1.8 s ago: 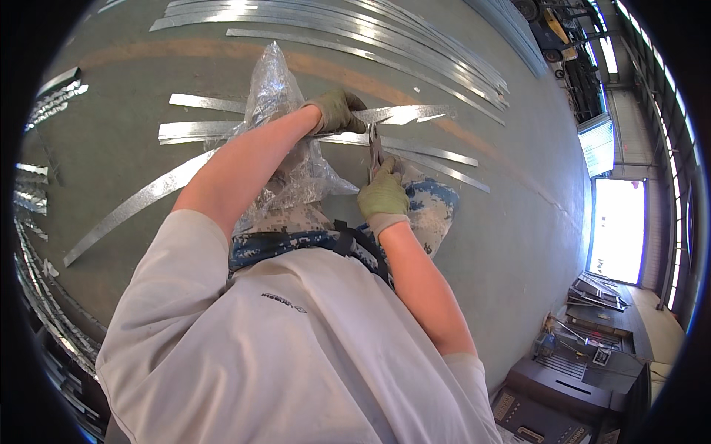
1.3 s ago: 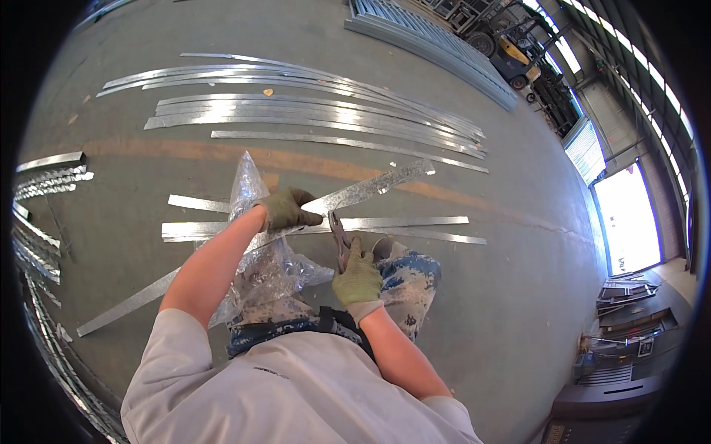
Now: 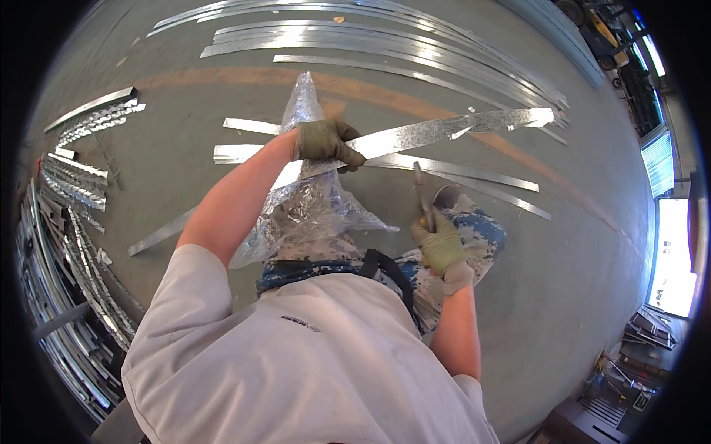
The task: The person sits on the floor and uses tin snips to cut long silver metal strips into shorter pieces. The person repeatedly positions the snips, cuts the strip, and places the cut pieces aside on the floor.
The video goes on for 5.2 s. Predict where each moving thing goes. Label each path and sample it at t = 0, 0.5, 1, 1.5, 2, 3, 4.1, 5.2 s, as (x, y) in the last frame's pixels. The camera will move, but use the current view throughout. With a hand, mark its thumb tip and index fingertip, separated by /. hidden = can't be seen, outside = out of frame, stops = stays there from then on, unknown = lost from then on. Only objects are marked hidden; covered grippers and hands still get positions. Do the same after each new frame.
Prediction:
tin snips: (425, 202) (397, 196) (397, 195) (398, 196) (398, 195) (392, 206) (396, 203) (395, 196)
left hand: (361, 167)/(363, 159) (362, 165)/(365, 156) (364, 167)/(366, 153) (364, 166)/(366, 153) (374, 153)/(376, 143) (393, 162)/(396, 156) (371, 160)/(386, 140) (377, 161)/(386, 140)
right hand: (415, 225)/(424, 207) (388, 218)/(396, 198) (389, 214)/(400, 195) (391, 214)/(405, 194) (391, 215)/(403, 199) (387, 229)/(380, 224) (388, 223)/(383, 217) (381, 215)/(384, 202)

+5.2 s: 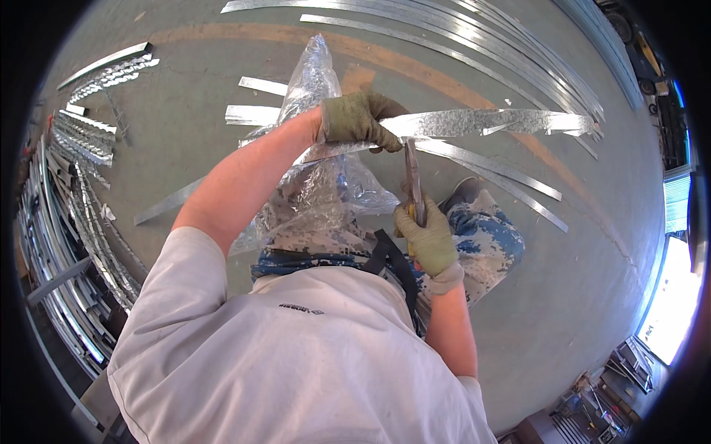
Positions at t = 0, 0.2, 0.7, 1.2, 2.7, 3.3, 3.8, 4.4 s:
long silver metal strip: (372, 132) (373, 132) (371, 135) (373, 135) (389, 130) (384, 134) stops
tin snips: (414, 191) (415, 191) (425, 187) (437, 175) (500, 168) (418, 192) (417, 189) (421, 185)
left hand: (400, 151)/(414, 126) (402, 150)/(414, 125) (411, 151)/(424, 130) (427, 150)/(433, 137) (412, 142)/(404, 144) (401, 145)/(402, 141) stops
right hand: (396, 211)/(401, 194) (398, 212)/(397, 192) (413, 209)/(424, 190) (425, 208)/(454, 193) (481, 192)/(509, 176) (405, 215)/(417, 195) (405, 206)/(418, 188) (410, 201)/(426, 184)

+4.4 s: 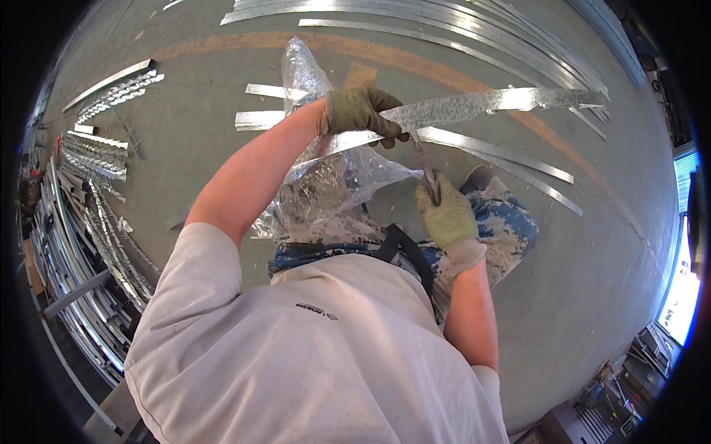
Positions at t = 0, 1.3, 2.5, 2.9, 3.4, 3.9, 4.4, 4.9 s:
long silver metal strip: (382, 122) (384, 135) (389, 119) (383, 121) (381, 124) (378, 128) (370, 132) (386, 126)
tin snips: (428, 172) (427, 187) (425, 190) (416, 182) (417, 179) (416, 185) (430, 175) (445, 160)
left hand: (402, 134)/(408, 127) (428, 134)/(434, 130) (397, 132)/(421, 113) (395, 144)/(416, 110) (396, 144)/(415, 110) (398, 143)/(415, 111) (413, 142)/(431, 114) (430, 140)/(442, 123)
right hand: (418, 189)/(433, 172) (419, 211)/(418, 209) (414, 208)/(408, 202) (401, 202)/(405, 199) (400, 199)/(406, 191) (396, 210)/(403, 177) (415, 200)/(434, 174) (435, 197)/(463, 174)

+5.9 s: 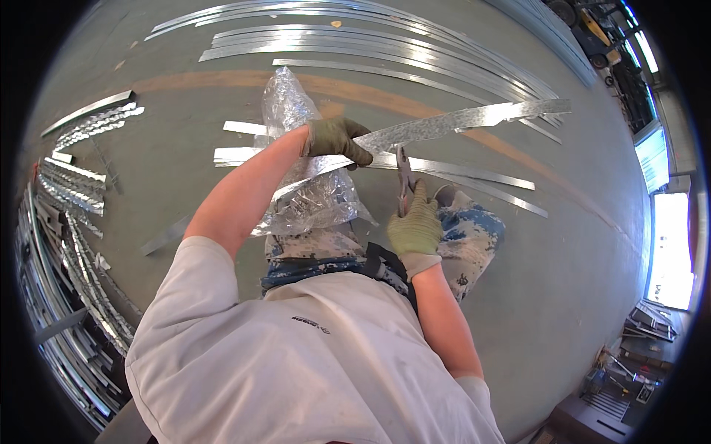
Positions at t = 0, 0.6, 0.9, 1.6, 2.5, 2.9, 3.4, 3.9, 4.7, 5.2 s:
long silver metal strip: (358, 147) (365, 151) (362, 158) (355, 157) (355, 163) (356, 163) (357, 162) stops
tin snips: (404, 183) (443, 179) (427, 201) (385, 201) (386, 202) (385, 205) (385, 206) stops
left hand: (370, 164)/(373, 154) (374, 171)/(372, 166) (375, 168)/(372, 167) (389, 150)/(389, 151) (385, 159)/(385, 154) (381, 158)/(381, 148) (382, 158)/(381, 149) (399, 165)/(403, 162) (397, 160)/(402, 155) (395, 162)/(398, 158)
right hand: (396, 215)/(424, 181) (437, 208)/(461, 182) (421, 221)/(430, 206) (380, 221)/(386, 207) (380, 218)/(386, 215) (380, 220)/(382, 222) (383, 220)/(384, 219) (383, 227)/(386, 217) (384, 223)/(387, 216) (382, 228)/(372, 230)

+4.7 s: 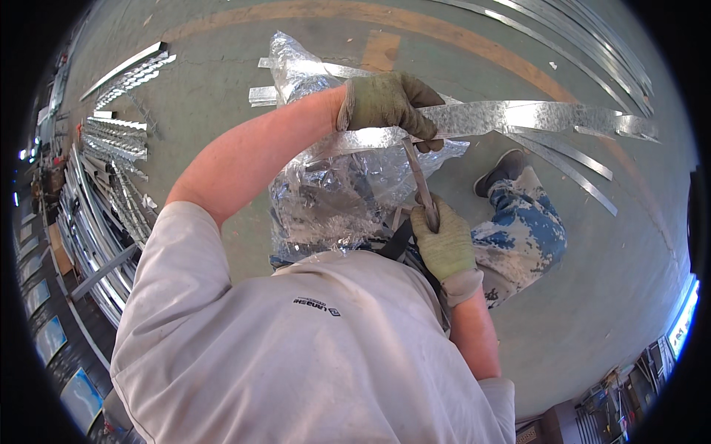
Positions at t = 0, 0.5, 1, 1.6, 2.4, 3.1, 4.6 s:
long silver metal strip: (387, 131) (391, 133) (396, 129) (394, 132) (392, 145) (398, 115) (389, 121)
tin snips: (422, 189) (416, 193) (420, 191) (417, 202) (438, 206) (434, 179) (448, 172)
left hand: (437, 138)/(450, 126) (437, 138)/(446, 127) (439, 135)/(445, 126) (395, 159)/(418, 121) (403, 169)/(422, 139) (412, 137)/(420, 105) (424, 134)/(428, 106)
right hand: (415, 210)/(424, 197) (409, 220)/(399, 216) (414, 215)/(396, 215) (410, 222)/(399, 214) (425, 233)/(433, 225) (416, 200)/(423, 200) (434, 194)/(447, 183)

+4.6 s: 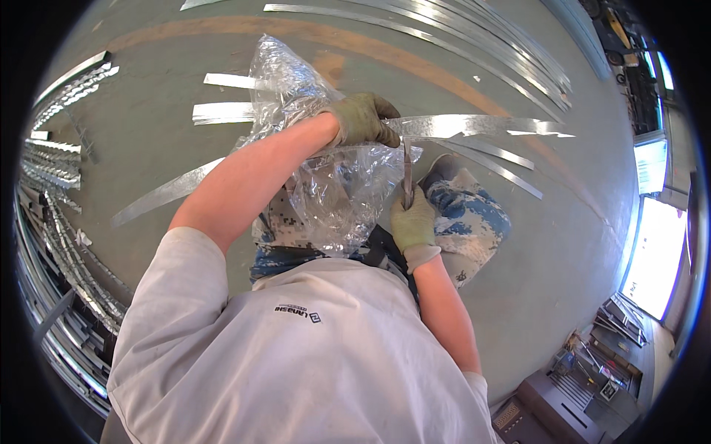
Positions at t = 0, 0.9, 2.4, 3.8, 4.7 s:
long silver metal strip: (361, 133) (352, 128) (375, 127) (382, 126) (367, 114)
tin snips: (407, 178) (407, 167) (399, 167) (472, 167) (463, 149)
left hand: (396, 144)/(393, 120) (395, 143)/(397, 124) (387, 144)/(392, 126) (333, 161)/(365, 116) (381, 228)/(376, 221)
right hand: (397, 198)/(405, 188) (397, 192)/(418, 176) (396, 194)/(419, 168) (456, 186)/(467, 176) (445, 174)/(457, 166)

